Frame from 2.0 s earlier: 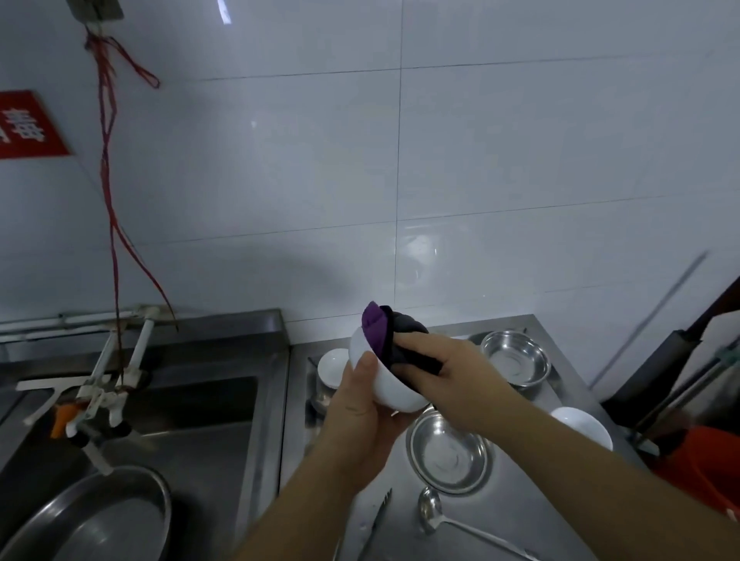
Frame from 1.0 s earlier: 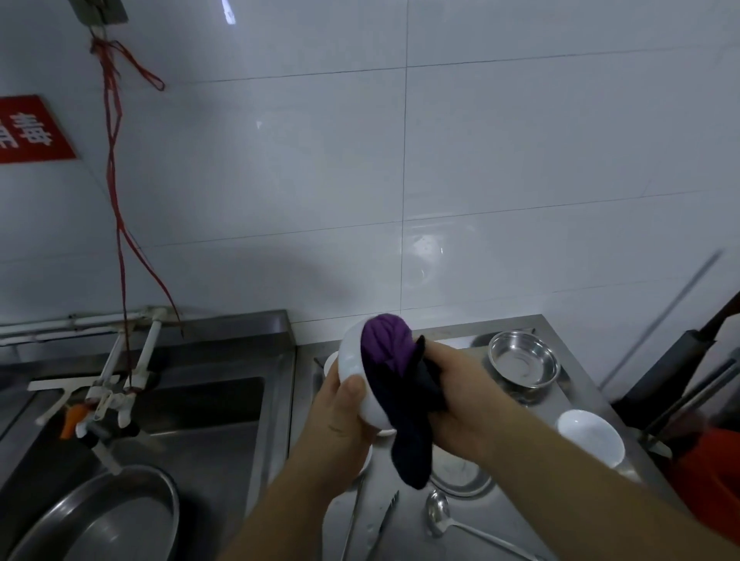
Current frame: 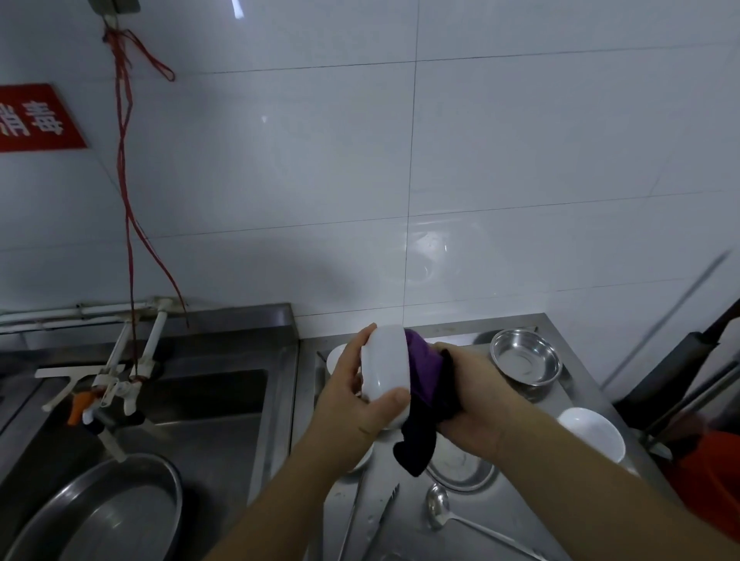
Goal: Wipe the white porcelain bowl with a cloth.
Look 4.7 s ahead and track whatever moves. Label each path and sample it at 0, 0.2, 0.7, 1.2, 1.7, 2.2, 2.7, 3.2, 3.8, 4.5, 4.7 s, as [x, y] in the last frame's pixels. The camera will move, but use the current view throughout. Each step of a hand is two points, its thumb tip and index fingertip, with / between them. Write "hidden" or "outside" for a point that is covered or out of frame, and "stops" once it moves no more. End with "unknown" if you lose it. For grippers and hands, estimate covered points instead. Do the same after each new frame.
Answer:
purple and black cloth: [425, 391] [427, 402] [434, 423] [430, 422] [445, 375] [399, 337] [430, 414] [427, 422] [448, 409] [464, 437] [481, 453]
white porcelain bowl: [386, 372] [397, 373] [401, 375] [405, 368] [381, 372] [404, 403] [418, 361] [421, 363] [415, 350] [428, 400] [443, 412]
left hand: [411, 394]/[376, 329] [421, 413]/[384, 329] [423, 416]/[386, 320] [363, 373]/[380, 364] [371, 367]/[376, 359] [399, 394]/[409, 375] [420, 392]/[424, 368] [418, 374]/[430, 344] [427, 396]/[435, 364] [397, 396]/[390, 367] [397, 415]/[406, 407]
right hand: [419, 356]/[392, 365] [411, 350]/[383, 359] [428, 333]/[397, 346] [443, 343]/[408, 348] [453, 343]/[444, 332] [410, 337]/[392, 319] [429, 346]/[410, 355] [433, 339]/[409, 346] [441, 353]/[422, 351] [457, 385]/[454, 382] [475, 400]/[471, 396]

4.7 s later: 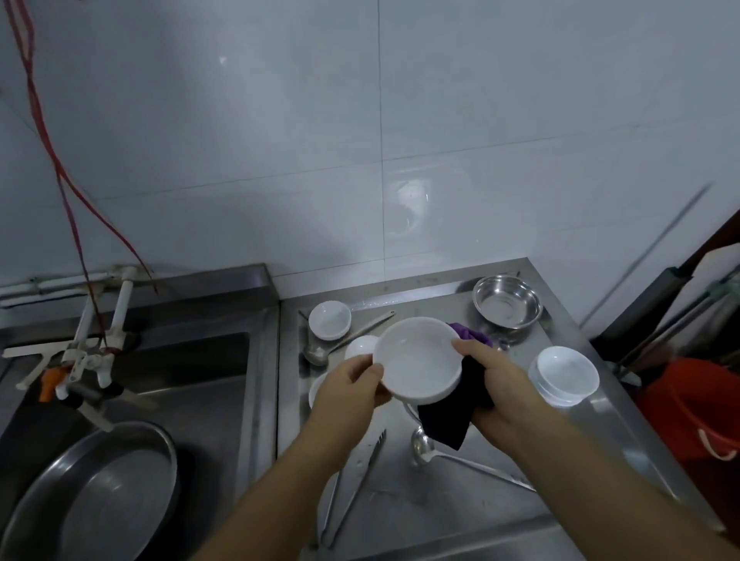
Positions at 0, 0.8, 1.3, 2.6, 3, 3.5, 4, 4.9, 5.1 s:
purple and black cloth: [457, 396] [642, 438] [685, 450] [620, 430] [637, 429] [547, 409] [410, 406] [382, 393] [376, 382]
white porcelain bowl: [417, 360] [584, 418] [636, 456] [583, 447] stops
white porcelain bowl: [320, 391] [320, 391] [320, 391] [320, 391] [320, 391] [320, 391] [320, 391] [336, 395] [331, 394]
left hand: [373, 366]/[382, 357] [552, 414]/[556, 404] [614, 458]/[607, 452] [552, 448]/[546, 439] [559, 452]/[544, 441] [482, 446]/[471, 434] [328, 452]/[326, 451] [319, 415]/[312, 418] [317, 405]/[313, 413]
right hand: [451, 345]/[447, 342] [620, 419]/[625, 405] [675, 459]/[678, 438] [624, 454]/[624, 434] [640, 453]/[639, 436] [563, 433]/[554, 414] [424, 427]/[417, 408] [391, 409]/[387, 393] [373, 395]/[378, 379]

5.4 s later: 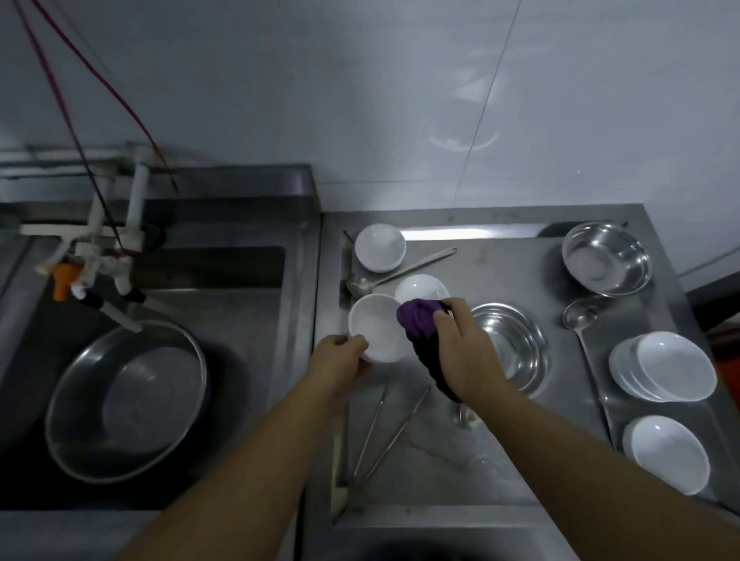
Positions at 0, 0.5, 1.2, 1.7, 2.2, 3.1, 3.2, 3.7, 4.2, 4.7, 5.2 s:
purple and black cloth: [425, 331] [536, 310] [703, 335] outside [609, 270] [606, 380] [595, 382] [572, 365] [696, 265] [610, 250] [646, 295]
white porcelain bowl: [379, 329] [478, 296] [619, 317] [592, 295] [546, 279] [560, 314] [560, 307] [557, 274] [525, 294] [557, 337] [612, 301]
left hand: [363, 345]/[365, 345] [478, 294]/[485, 287] [677, 306]/[596, 284] [674, 290]/[578, 260] [638, 261]/[538, 242] [621, 357]/[543, 261] [629, 359]/[561, 257] [497, 286]/[518, 273] [530, 287]/[513, 286] [573, 313]/[563, 296] [612, 345]/[612, 283]
right hand: [438, 313]/[429, 309] [521, 330]/[507, 279] [681, 327]/[658, 345] outside [601, 276]/[593, 288] [634, 226]/[539, 271] [613, 240]/[541, 272] [660, 241]/[574, 255] [686, 248]/[686, 204] [626, 239]/[600, 193] [620, 233]/[597, 259]

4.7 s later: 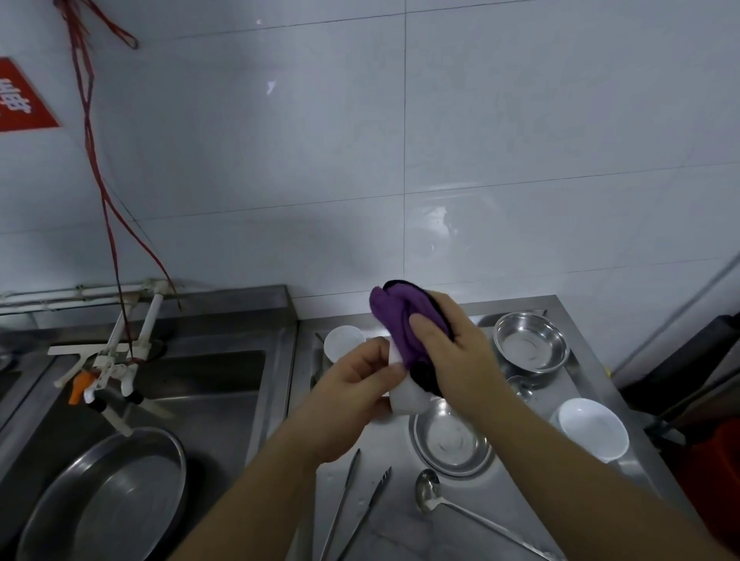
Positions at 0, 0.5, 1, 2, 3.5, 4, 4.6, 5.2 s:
purple and black cloth: [409, 324] [454, 351] [448, 388] [454, 369] [530, 453] [669, 485] [696, 522] [658, 505]
white porcelain bowl: [405, 382] [431, 355] [429, 354] [417, 352] [485, 439] [619, 480] [651, 526] [619, 518]
left hand: [400, 362]/[409, 356] [422, 380]/[430, 344] [427, 363]/[435, 348] [433, 386]/[438, 388] [450, 426]/[470, 426] [585, 466]/[581, 459] [609, 510]/[608, 509] [577, 510]/[576, 506]
right hand: [413, 318]/[400, 295] [434, 315]/[422, 331] [433, 322]/[414, 344] [448, 354]/[439, 346] [527, 441]/[536, 430] [659, 482]/[677, 466] [693, 525]/[706, 509] [662, 515]/[663, 503]

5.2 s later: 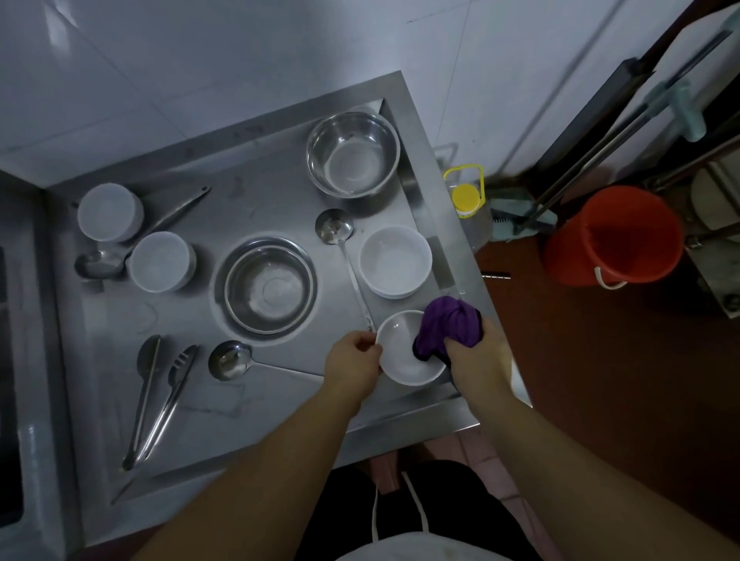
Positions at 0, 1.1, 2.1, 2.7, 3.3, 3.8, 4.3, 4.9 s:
purple and black cloth: [449, 327] [295, 327] [174, 289] [163, 290] [35, 307] outside outside outside
white porcelain bowl: [410, 347] [393, 347] stops
white porcelain bowl: [161, 261] [161, 261] [161, 261] [140, 279] [63, 335] outside outside outside
left hand: [374, 347]/[377, 341] [221, 385]/[224, 372] [130, 280]/[134, 281] [125, 292]/[143, 297] [64, 336]/[77, 332] outside/[27, 330] outside outside
right hand: [449, 337]/[455, 324] [308, 339]/[300, 332] [190, 303]/[177, 295] [169, 306]/[165, 285] [40, 309]/[31, 285] outside outside outside

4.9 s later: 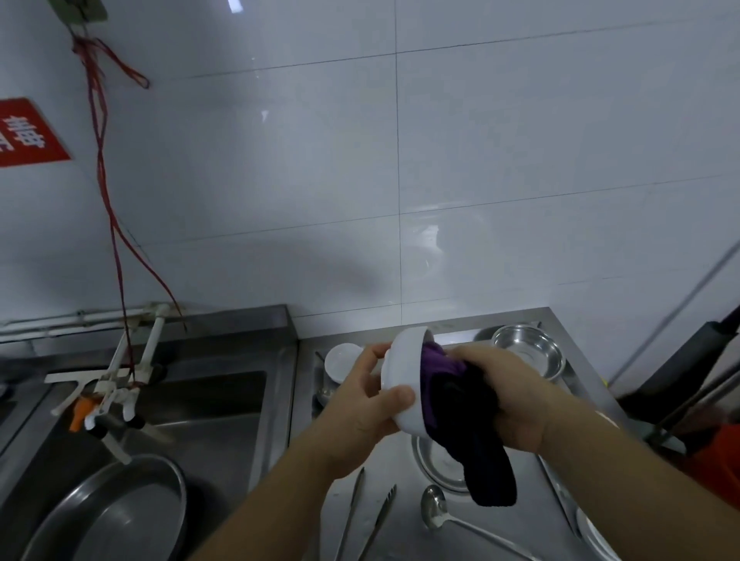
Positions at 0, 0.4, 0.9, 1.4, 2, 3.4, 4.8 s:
purple and black cloth: [460, 411] [440, 382] [475, 435] [449, 387] [475, 446] [411, 354] [440, 403]
white porcelain bowl: [406, 379] [405, 377] [418, 380] [412, 377] [432, 390] [404, 411] [419, 363]
left hand: [424, 395]/[409, 351] [430, 386]/[408, 354] [436, 397]/[406, 350] [440, 392]/[409, 353] [455, 436]/[418, 345] [403, 376]/[410, 358] [416, 368]/[425, 338]
right hand: [434, 361]/[422, 382] [423, 341]/[410, 338] [423, 373]/[402, 378] [435, 347]/[417, 337] [451, 340]/[417, 373] [391, 379]/[400, 356] [423, 332]/[401, 355]

